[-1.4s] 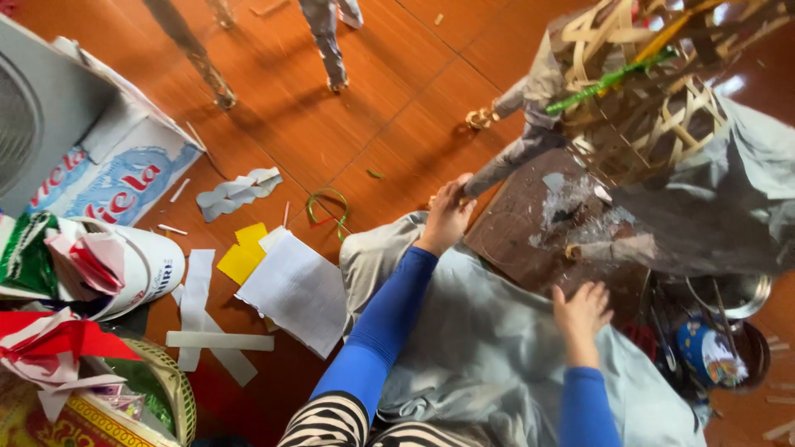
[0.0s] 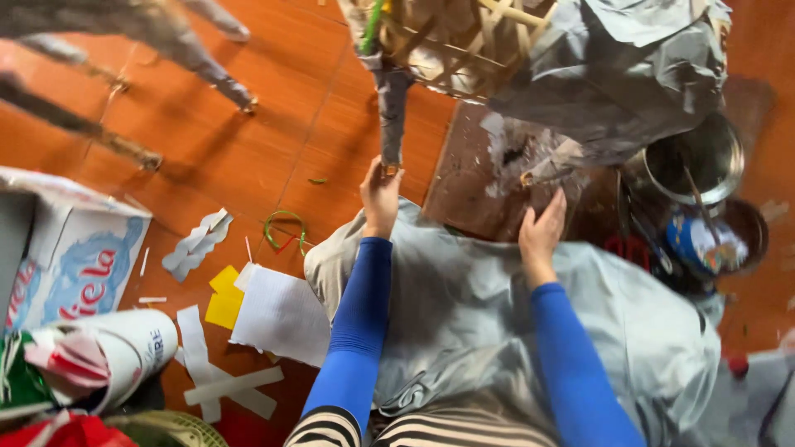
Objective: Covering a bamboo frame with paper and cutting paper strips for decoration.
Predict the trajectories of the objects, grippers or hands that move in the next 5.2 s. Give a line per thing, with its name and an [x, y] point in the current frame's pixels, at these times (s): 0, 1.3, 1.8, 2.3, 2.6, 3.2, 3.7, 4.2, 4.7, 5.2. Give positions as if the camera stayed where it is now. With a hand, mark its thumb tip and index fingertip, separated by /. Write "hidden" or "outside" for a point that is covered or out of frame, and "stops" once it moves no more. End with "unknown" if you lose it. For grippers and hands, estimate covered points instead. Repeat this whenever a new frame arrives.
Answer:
paper-covered bamboo horse frame: [540, 62] outside hidden hidden hidden hidden hidden hidden hidden hidden
left hand: [401, 170]/[390, 155] [370, 114]/[334, 100] [496, 354]/[492, 348] [496, 379]/[487, 378] [489, 293]/[488, 291] [475, 279]/[473, 275] [441, 248]/[438, 247] [427, 245]/[422, 243] [439, 256]/[435, 254] [440, 257]/[436, 255]
right hand: [528, 207]/[561, 187] [510, 193]/[531, 173] [542, 200]/[546, 187] [616, 286]/[625, 273] [653, 346]/[667, 339] outside outside outside outside outside

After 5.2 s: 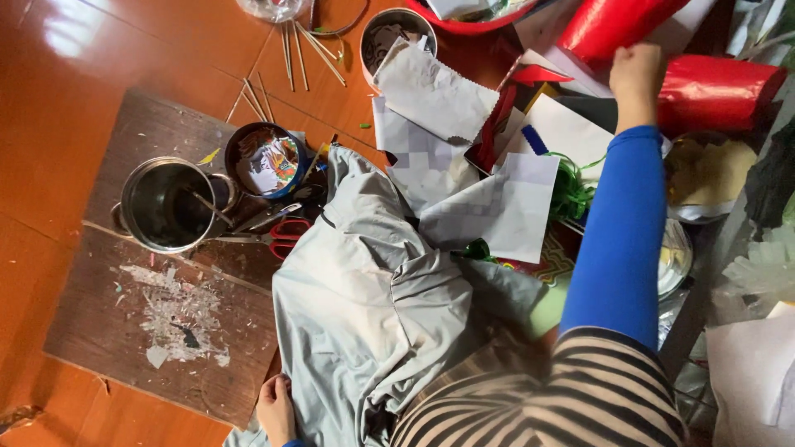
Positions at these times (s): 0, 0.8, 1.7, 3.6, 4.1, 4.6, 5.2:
red plastic container: [615, 22] [655, 34] [289, 36] [281, 199] stops
bundle of large red-and-white paper sheets: [677, 31] [677, 31] [627, 41] hidden hidden outside outside
left hand: [279, 375]/[284, 372] [281, 369]/[283, 367] [289, 374]/[290, 374] [308, 374]/[307, 369] [299, 368]/[297, 362] [243, 389]/[251, 375] [261, 361]/[253, 357]
right hand: [623, 50]/[622, 62] [630, 32]/[665, 49] [630, 15]/[630, 15] unknown

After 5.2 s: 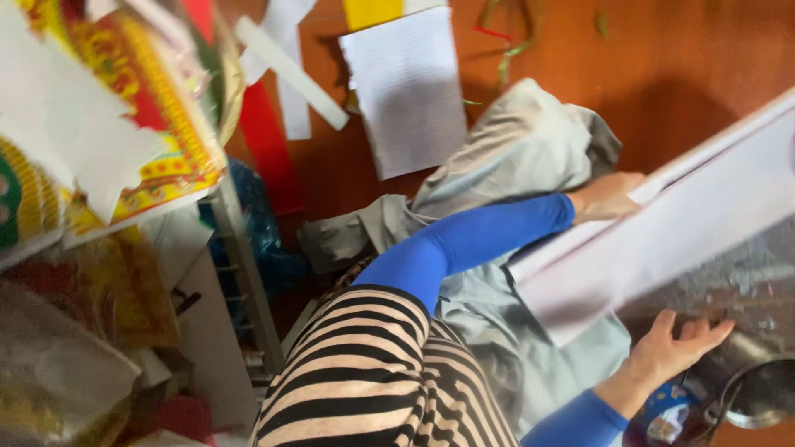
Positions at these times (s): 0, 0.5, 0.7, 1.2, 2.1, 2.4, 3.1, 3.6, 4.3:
bundle of large red-and-white paper sheets: [671, 223] [656, 228] [648, 244] [673, 256] [668, 264] [670, 270] [664, 271] stops
left hand: [642, 206]/[649, 192] [626, 200]/[632, 189] [635, 213]/[645, 190] [641, 223]/[654, 199] [636, 229]/[646, 205] stops
right hand: [670, 315]/[729, 318] outside outside [570, 298]/[598, 306] [576, 316]/[575, 324] [595, 319]/[614, 310] [593, 318]/[601, 313] [587, 316]/[607, 305] [583, 315]/[589, 318]

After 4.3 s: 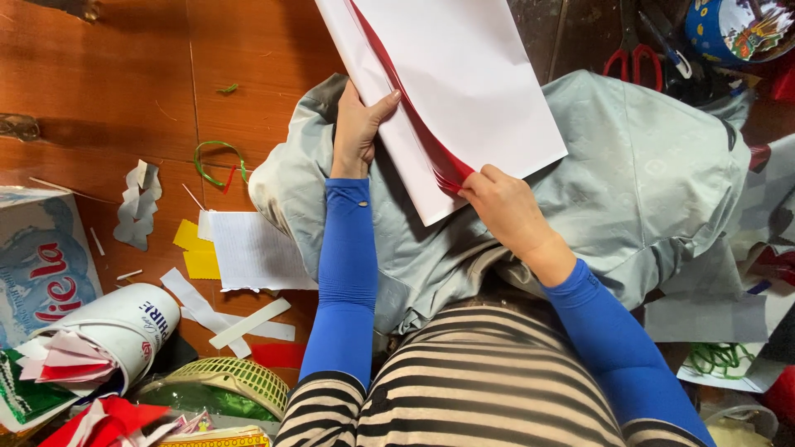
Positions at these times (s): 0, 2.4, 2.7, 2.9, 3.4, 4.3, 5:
bundle of large red-and-white paper sheets: [450, 81] outside [535, 2] [663, 22] outside hidden hidden
large red paper sheet with white back: hidden hidden hidden hidden hidden [381, 67] outside
right hand: [463, 192]/[468, 188] [583, 69]/[561, 2] [604, 82]/[587, 19] [706, 104]/[698, 71] outside [505, 64]/[507, 48] outside

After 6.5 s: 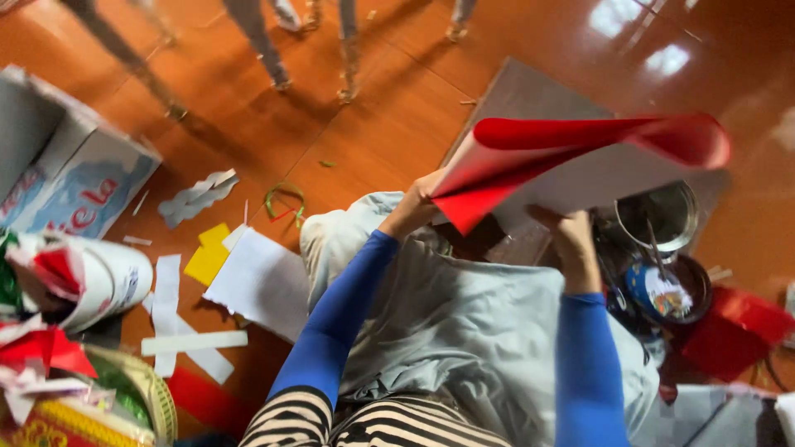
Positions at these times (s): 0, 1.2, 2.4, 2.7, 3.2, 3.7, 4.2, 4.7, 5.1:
large red paper sheet with white back: [571, 161] [485, 183] [494, 194] [482, 188] [470, 198] [474, 198] [472, 194] [471, 194] [468, 185]
left hand: [460, 200]/[466, 176] [451, 199]/[461, 202] [476, 218]/[477, 222] [467, 224]/[466, 226] [457, 240]/[455, 235] [493, 212]/[492, 218] [503, 176]/[502, 150] [490, 173]/[499, 151] [468, 150]/[467, 128]
right hand: [534, 210]/[546, 188] [559, 242]/[573, 247] [572, 254]/[576, 256] [572, 253]/[588, 246] [529, 241]/[544, 224] [483, 220]/[501, 199] [483, 213]/[502, 193] [494, 164]/[504, 147] [541, 178]/[559, 160]

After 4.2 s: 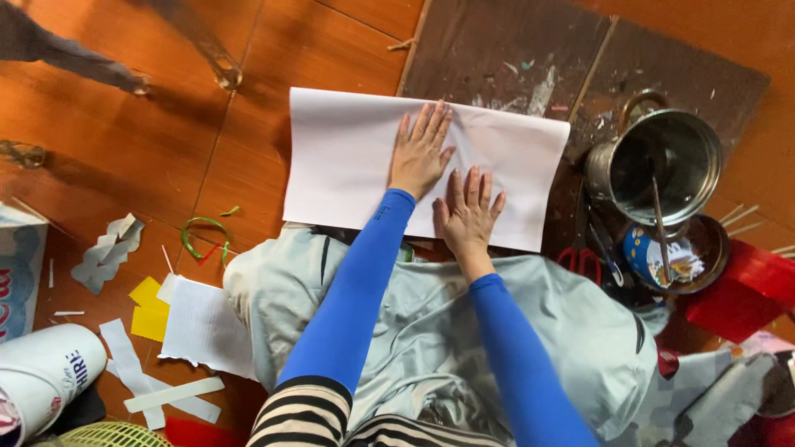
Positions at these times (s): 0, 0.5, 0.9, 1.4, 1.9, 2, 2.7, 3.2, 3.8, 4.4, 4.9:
large red paper sheet with white back: [422, 168] [423, 172] [417, 156] [436, 162] [436, 161] [437, 165] [432, 183] [394, 170] [333, 162] [363, 144] [363, 144]
left hand: [454, 147]/[448, 110] [437, 143]/[445, 110] [401, 120]/[394, 86] [337, 108]/[319, 76] [338, 118]/[316, 86] [335, 152]/[303, 122] [324, 220]/[320, 190] [275, 209]/[272, 187] [240, 166]/[213, 144] [413, 58]/[403, 31] [428, 71]/[405, 34]
right hand: [438, 200]/[457, 169] [438, 138]/[449, 109] [505, 135]/[528, 105] [527, 147]/[558, 119] [463, 219]/[476, 190] [463, 219]/[479, 189] [474, 234]/[491, 203] [531, 239]/[551, 222] [736, 225]/[711, 231] [706, 132]/[721, 132] [704, 122]/[707, 113]

